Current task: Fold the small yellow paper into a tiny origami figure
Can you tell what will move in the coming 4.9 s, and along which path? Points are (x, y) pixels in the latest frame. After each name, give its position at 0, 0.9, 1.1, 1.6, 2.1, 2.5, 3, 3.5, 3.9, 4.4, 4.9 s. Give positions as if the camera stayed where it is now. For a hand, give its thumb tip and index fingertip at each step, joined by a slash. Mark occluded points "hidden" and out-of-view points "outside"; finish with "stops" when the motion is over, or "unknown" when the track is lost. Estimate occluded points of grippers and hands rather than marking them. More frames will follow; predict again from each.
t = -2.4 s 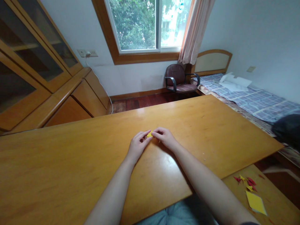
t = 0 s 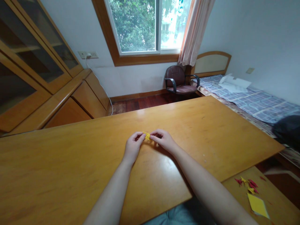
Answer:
small folded yellow paper: (147, 136) (149, 139) (149, 137) (150, 136) (150, 137) (147, 135) (148, 138) (144, 134) (148, 135) (149, 139) (148, 142)
left hand: (146, 135)/(145, 135) (147, 136)/(147, 136) (148, 136)/(147, 136) (148, 137)/(147, 137) (148, 137)/(147, 138) (143, 134)/(142, 136) (147, 136)/(146, 138) (140, 133)/(140, 134) (146, 135)/(145, 136) (149, 138)/(148, 139) (148, 138)/(147, 140)

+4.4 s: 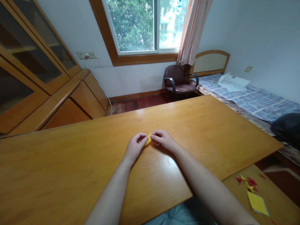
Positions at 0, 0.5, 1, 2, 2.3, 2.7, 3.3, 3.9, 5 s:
left hand: (148, 138)/(148, 139) (147, 138)/(146, 140) (144, 134)/(143, 136) (146, 135)/(144, 135) (147, 136)/(147, 137) (147, 137)/(148, 136) (147, 137)/(147, 135) (147, 138)/(144, 130) (147, 136)/(145, 131)

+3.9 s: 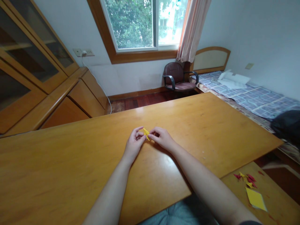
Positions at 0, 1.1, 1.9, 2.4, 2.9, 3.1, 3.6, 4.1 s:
left hand: (147, 136)/(143, 128) (146, 135)/(144, 129) (147, 137)/(147, 135) (146, 136)/(147, 136) (147, 136)/(144, 132) (147, 136)/(145, 132) stops

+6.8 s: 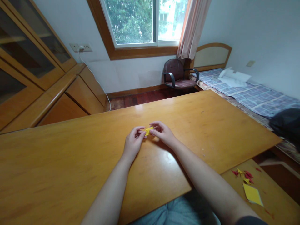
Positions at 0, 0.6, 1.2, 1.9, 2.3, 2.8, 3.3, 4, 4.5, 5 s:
left hand: (146, 132)/(144, 129) (146, 134)/(147, 135) (147, 134)/(148, 137) (146, 134)/(146, 139) (142, 133)/(143, 135) (148, 134)/(148, 135) stops
right hand: (151, 131)/(150, 127) (149, 133)/(148, 133) (150, 133)/(151, 135) (151, 133)/(152, 135) (155, 127)/(156, 130) (152, 129)/(154, 131) (150, 133)/(151, 135) (150, 134)/(153, 136) (149, 136)/(152, 139) (150, 134)/(149, 135)

